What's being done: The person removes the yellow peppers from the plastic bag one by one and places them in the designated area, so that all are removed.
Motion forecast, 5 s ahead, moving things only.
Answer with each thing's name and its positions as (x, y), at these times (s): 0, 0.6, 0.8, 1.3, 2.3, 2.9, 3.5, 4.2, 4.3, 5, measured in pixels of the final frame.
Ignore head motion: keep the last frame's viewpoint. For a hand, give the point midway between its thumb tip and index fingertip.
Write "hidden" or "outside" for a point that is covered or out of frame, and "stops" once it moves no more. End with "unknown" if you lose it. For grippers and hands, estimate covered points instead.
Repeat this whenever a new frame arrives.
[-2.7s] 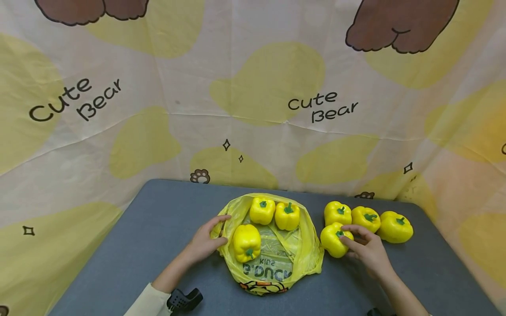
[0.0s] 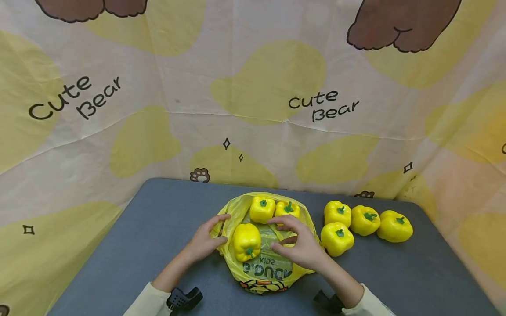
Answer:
yellow bell pepper: (247, 241) (247, 241) (247, 242) (246, 242) (246, 244) (244, 248) (250, 251) (251, 258) stops
right hand: (266, 234) (247, 244) (244, 245) (243, 247) (246, 241) (249, 241) (254, 241) stops

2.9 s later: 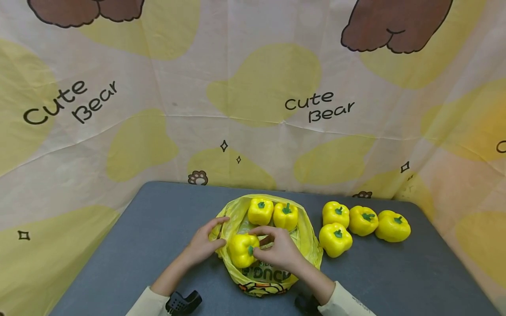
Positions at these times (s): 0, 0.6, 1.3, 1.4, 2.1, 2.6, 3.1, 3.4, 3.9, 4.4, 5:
yellow bell pepper: (243, 250) (248, 254) (249, 261) (249, 261) (252, 258) (277, 246) (315, 238) (334, 237) (353, 240) (368, 236) (370, 239)
right hand: (247, 243) (252, 243) (252, 247) (252, 247) (255, 244) (282, 233) (319, 225) (340, 224) (362, 225) (378, 223) (379, 227)

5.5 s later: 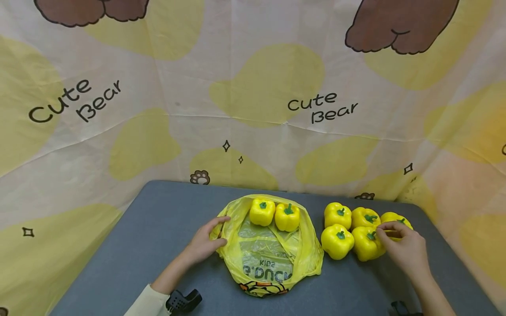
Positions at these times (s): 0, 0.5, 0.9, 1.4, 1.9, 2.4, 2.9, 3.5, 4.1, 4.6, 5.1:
right hand: (375, 230) (372, 232) (369, 233) (365, 224) (338, 213) (307, 213) (289, 213) (284, 214) stops

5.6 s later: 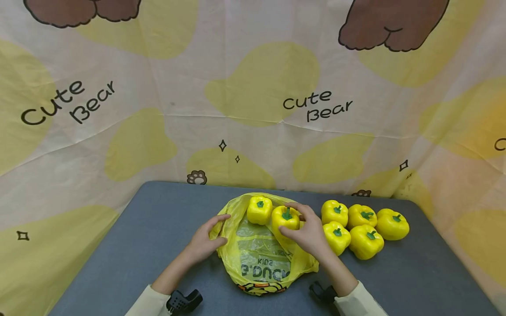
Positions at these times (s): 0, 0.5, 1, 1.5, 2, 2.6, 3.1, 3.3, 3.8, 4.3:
yellow bell pepper: (285, 221) (293, 225) (307, 225) (340, 222) (374, 227) (405, 235) (407, 240) (404, 243) (402, 245) (399, 247)
right hand: (280, 217) (288, 223) (303, 224) (337, 220) (374, 224) (407, 233) (408, 238) (404, 240) (402, 241) (399, 243)

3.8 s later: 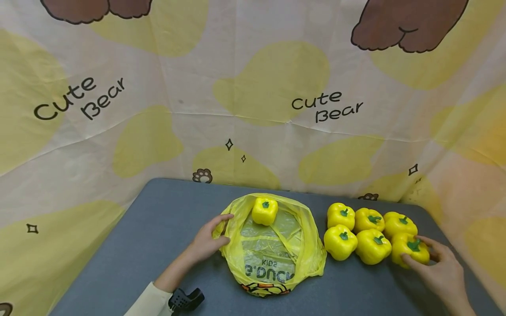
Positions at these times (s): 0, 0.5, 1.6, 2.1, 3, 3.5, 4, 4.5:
right hand: (410, 247) (406, 248) (403, 238) (379, 222) (322, 208) (292, 208) (272, 207) (269, 208)

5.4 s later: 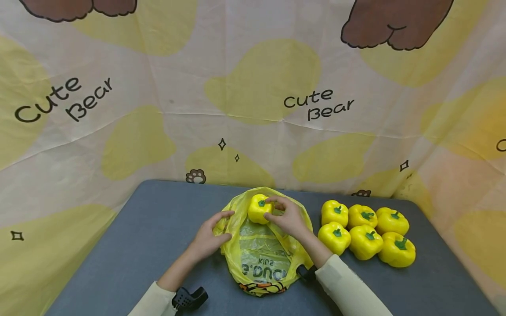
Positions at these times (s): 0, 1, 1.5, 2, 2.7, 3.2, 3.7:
yellow bell pepper: (260, 209) (258, 209) (259, 211) (266, 218) (296, 234) (320, 253) (331, 267)
right hand: (262, 209) (260, 210) (261, 212) (270, 220) (301, 239) (325, 256) (338, 269)

